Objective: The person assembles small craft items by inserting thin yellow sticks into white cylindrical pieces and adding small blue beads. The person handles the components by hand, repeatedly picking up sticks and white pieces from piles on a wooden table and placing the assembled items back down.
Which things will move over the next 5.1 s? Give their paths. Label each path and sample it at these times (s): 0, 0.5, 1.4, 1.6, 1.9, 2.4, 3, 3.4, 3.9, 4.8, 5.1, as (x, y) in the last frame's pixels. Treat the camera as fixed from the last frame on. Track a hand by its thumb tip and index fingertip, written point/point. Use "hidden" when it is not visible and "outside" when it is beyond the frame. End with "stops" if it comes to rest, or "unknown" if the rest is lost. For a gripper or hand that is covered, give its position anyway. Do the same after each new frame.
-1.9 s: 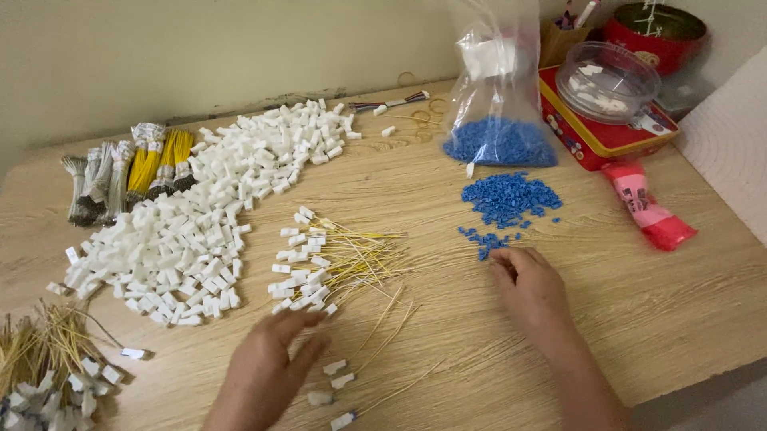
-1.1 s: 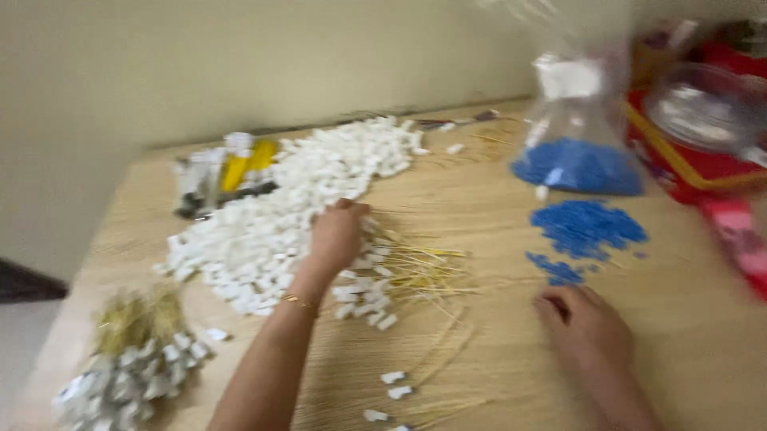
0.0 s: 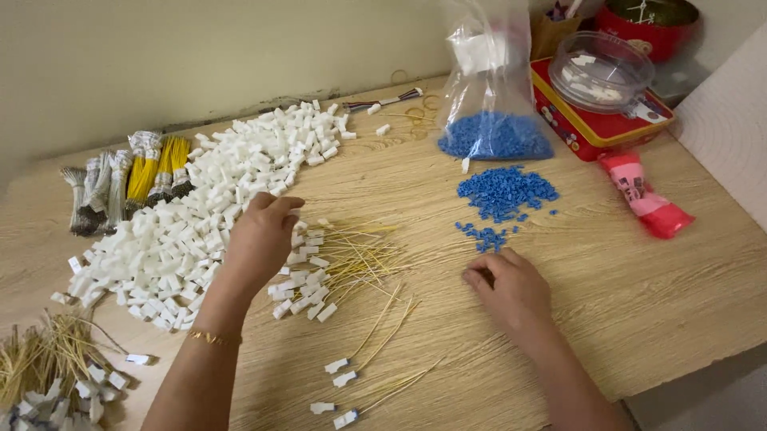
white connector with yellow wires: (292, 215) (343, 292) (384, 320) (385, 319) (383, 321) (375, 325) (336, 374) stops
white connector with yellow wires: hidden hidden hidden hidden hidden hidden hidden hidden (287, 239) (344, 294) (376, 317)
small blue bead: hidden (405, 313) (386, 313) (388, 312) (388, 313) (381, 322) hidden hidden hidden hidden hidden
left hand: (294, 219)/(298, 207) (332, 294)/(349, 284) (392, 334)/(392, 308) (390, 333)/(391, 308) (382, 333)/(390, 313) (368, 335)/(374, 313) (328, 356)/(331, 331) (279, 241)/(281, 231) (282, 241)/(283, 236) (335, 308)/(341, 288) (373, 334)/(371, 308)
right hand: (467, 276)/(475, 270) (412, 316)/(407, 309) (399, 325)/(387, 303) (398, 325)/(387, 304) (399, 320)/(387, 306) (412, 314)/(399, 299) (492, 263)/(496, 253) (484, 259)/(493, 256) (476, 255)/(483, 253) (398, 329)/(392, 319) (384, 322)/(380, 309)

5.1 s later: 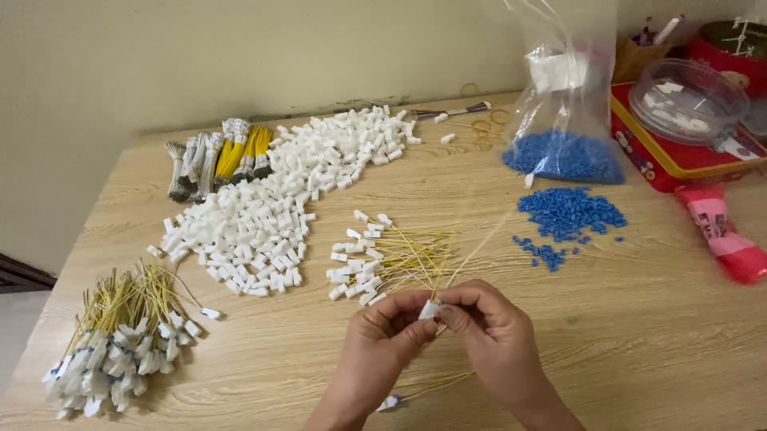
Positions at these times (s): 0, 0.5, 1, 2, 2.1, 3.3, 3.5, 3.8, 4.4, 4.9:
white connector with yellow wires: (429, 310) (432, 319) (429, 330) (385, 375) stops
white connector with yellow wires: hidden hidden hidden hidden hidden (349, 258) (375, 288) (408, 310) (416, 317) (413, 317)
small blue bead: (440, 305) (437, 312) (424, 333) (397, 376) (397, 376) (397, 376) (397, 376) hidden hidden hidden
small blue bead: hidden hidden hidden hidden hidden (463, 315) (426, 317) (417, 308) (422, 310) (407, 335)
left hand: (429, 324)/(429, 299) (438, 333)/(437, 312) (430, 339)/(433, 323) (355, 307)/(352, 288) (352, 286)/(348, 270) (343, 273)/(346, 259) (373, 295)/(377, 283) (412, 318)/(407, 300) (425, 328)/(413, 293) (419, 322)/(409, 292)
right hand: (442, 314)/(440, 301) (441, 321)/(436, 309) (446, 340)/(432, 319) (518, 278)/(527, 279) (522, 280)/(530, 279) (470, 323)/(467, 315) (435, 326)/(432, 315) (424, 314)/(421, 307) (432, 316)/(419, 305) (428, 326)/(415, 307)

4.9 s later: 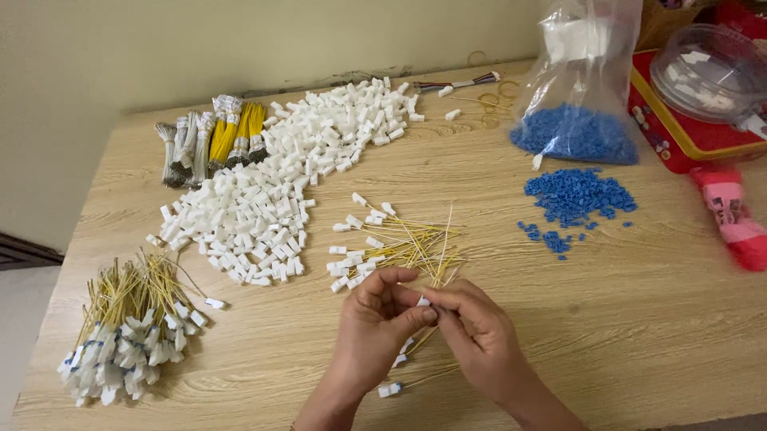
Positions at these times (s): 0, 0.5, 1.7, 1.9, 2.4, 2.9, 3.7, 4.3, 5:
white connector with yellow wires: (423, 303) (391, 338) (404, 346) (404, 346) hidden hidden hidden hidden hidden
white connector with yellow wires: hidden hidden (355, 218) (365, 211) (439, 287) (444, 288) (448, 293) (402, 325) (403, 340)
small blue bead: (417, 321) (403, 344) (412, 341) (412, 341) hidden hidden hidden hidden hidden
small blue bead: hidden hidden (500, 268) (487, 272) (447, 285) (447, 286) (452, 290) (411, 326) hidden
left hand: (429, 310)/(419, 277) (398, 344)/(398, 323) (352, 228)/(356, 219) (369, 221)/(364, 213) (447, 304)/(444, 284) (446, 300)/(446, 283) (448, 305)/(456, 292) (407, 330)/(405, 316) (388, 312)/(371, 309)
right hand: (440, 314)/(425, 295) (517, 242)/(518, 233) (501, 277)/(501, 263) (490, 281)/(489, 268) (449, 290)/(444, 275) (456, 303)/(445, 278) (462, 307)/(457, 290) (544, 264)/(550, 253) (552, 263)/(563, 263)

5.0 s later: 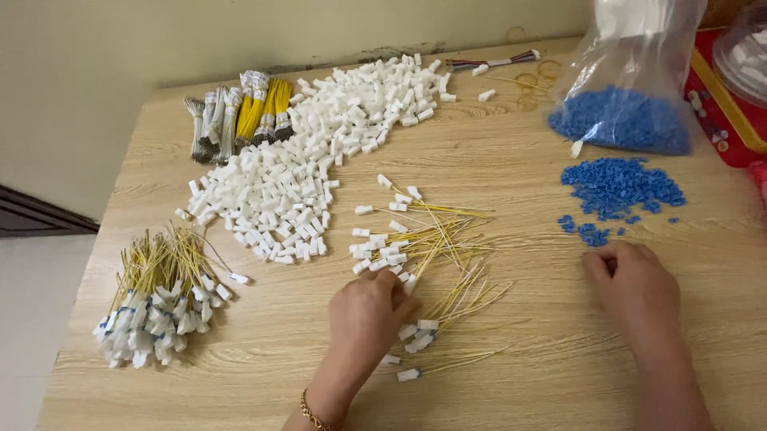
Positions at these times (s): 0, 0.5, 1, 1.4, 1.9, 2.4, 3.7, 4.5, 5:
white connector with yellow wires: (407, 284) (414, 250) (407, 239) (462, 277) (467, 288) (470, 283) (413, 310) stops
white connector with yellow wires: hidden hidden hidden hidden hidden hidden hidden (390, 158) (477, 230)
white connector with yellow wires: (413, 192) (413, 192) (413, 192) (413, 192) (413, 192) (413, 192) (413, 192) (413, 192) (544, 171)
small blue bead: hidden hidden hidden (471, 278) (468, 283) (466, 278) (414, 313) (414, 313) hidden
left hand: (414, 298)/(396, 294) (407, 256)/(398, 261) (401, 255)/(408, 250) (454, 287)/(458, 259) (468, 303)/(469, 281) (459, 294)/(464, 275) (379, 210)/(380, 197) (385, 167)/(387, 164) (471, 237)/(472, 233)
right hand: (590, 258)/(602, 259) (579, 276)/(580, 263) (511, 288)/(505, 283) (479, 288)/(474, 277) (478, 294)/(470, 278) (476, 299)/(470, 270) (561, 235)/(562, 227) (551, 251)/(545, 241) (510, 257)/(509, 247)

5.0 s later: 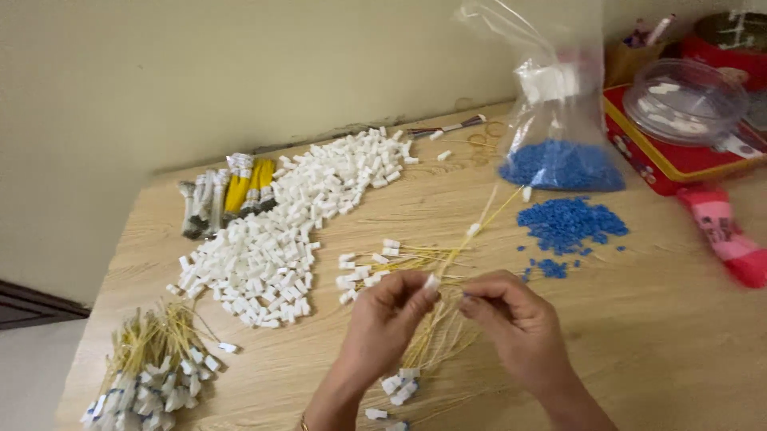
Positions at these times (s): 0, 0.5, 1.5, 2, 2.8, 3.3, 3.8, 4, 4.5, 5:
white connector with yellow wires: (431, 284) (453, 309) (382, 355) (389, 370) (389, 370) (389, 370) hidden hidden hidden hidden
white connector with yellow wires: (473, 230) (475, 229) (475, 232) (475, 232) (482, 217) (437, 180) (446, 276) (451, 285) (456, 302) (451, 306)
small blue bead: hidden hidden hidden hidden hidden (512, 285) (469, 287) (463, 291) (461, 293) (456, 298)
left hand: (431, 290)/(433, 286) (455, 323)/(453, 307) (379, 363)/(379, 340) (394, 252)/(395, 239) (490, 235)/(476, 225) (444, 185)/(445, 173) (429, 279)/(440, 268) (437, 294)/(441, 285) (445, 313)/(452, 294) (445, 315)/(448, 304)
right hand: (470, 305)/(468, 296) (463, 309)/(455, 299) (528, 248)/(532, 241) (528, 253)/(536, 252) (543, 297)/(539, 291) (520, 293)/(510, 279) (474, 298)/(469, 282) (470, 301)/(465, 289) (471, 301)/(466, 292) (464, 308)/(458, 295)

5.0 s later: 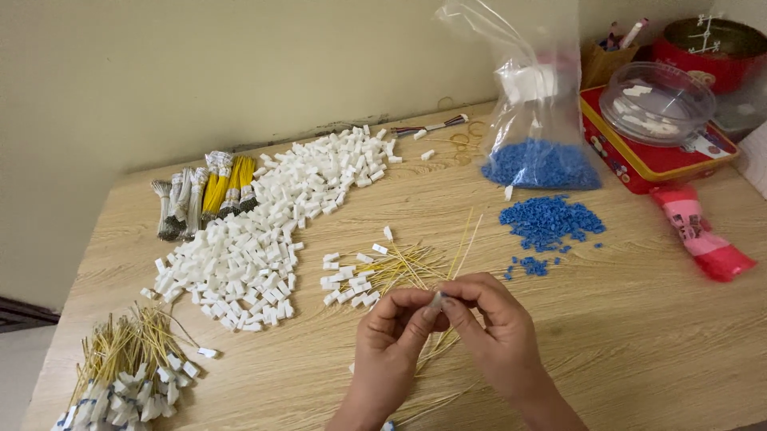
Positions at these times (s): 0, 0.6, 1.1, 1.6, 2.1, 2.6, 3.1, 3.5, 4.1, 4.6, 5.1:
white connector with yellow wires: (435, 303) (437, 309) (419, 310) (378, 366) (358, 365) (358, 365) hidden hidden hidden hidden hidden
white connector with yellow wires: (388, 233) (388, 233) (388, 233) (388, 233) (381, 231) (377, 222) (434, 297) (435, 302) (433, 304) (374, 349) (365, 377)
small blue bead: hidden hidden hidden hidden hidden (495, 299) (443, 290) (440, 298) (437, 300) hidden hidden
left hand: (430, 312)/(432, 300) (439, 321)/(438, 304) (416, 321)/(415, 296) (377, 373)/(380, 351) (377, 241)/(393, 225) (382, 229)/(381, 224) (435, 308)/(437, 297) (438, 315)/(438, 300) (428, 311)/(437, 300) (381, 349)/(380, 338) (372, 256)/(376, 245)
right hand: (448, 304)/(442, 292) (452, 306)/(446, 293) (439, 325)/(429, 303) (513, 280)/(524, 278) (506, 298)/(511, 299) (500, 305)/(491, 295) (449, 300)/(446, 286) (447, 308)/(442, 292) (441, 316)/(436, 293) (500, 280)/(500, 265) (504, 281)/(510, 278)

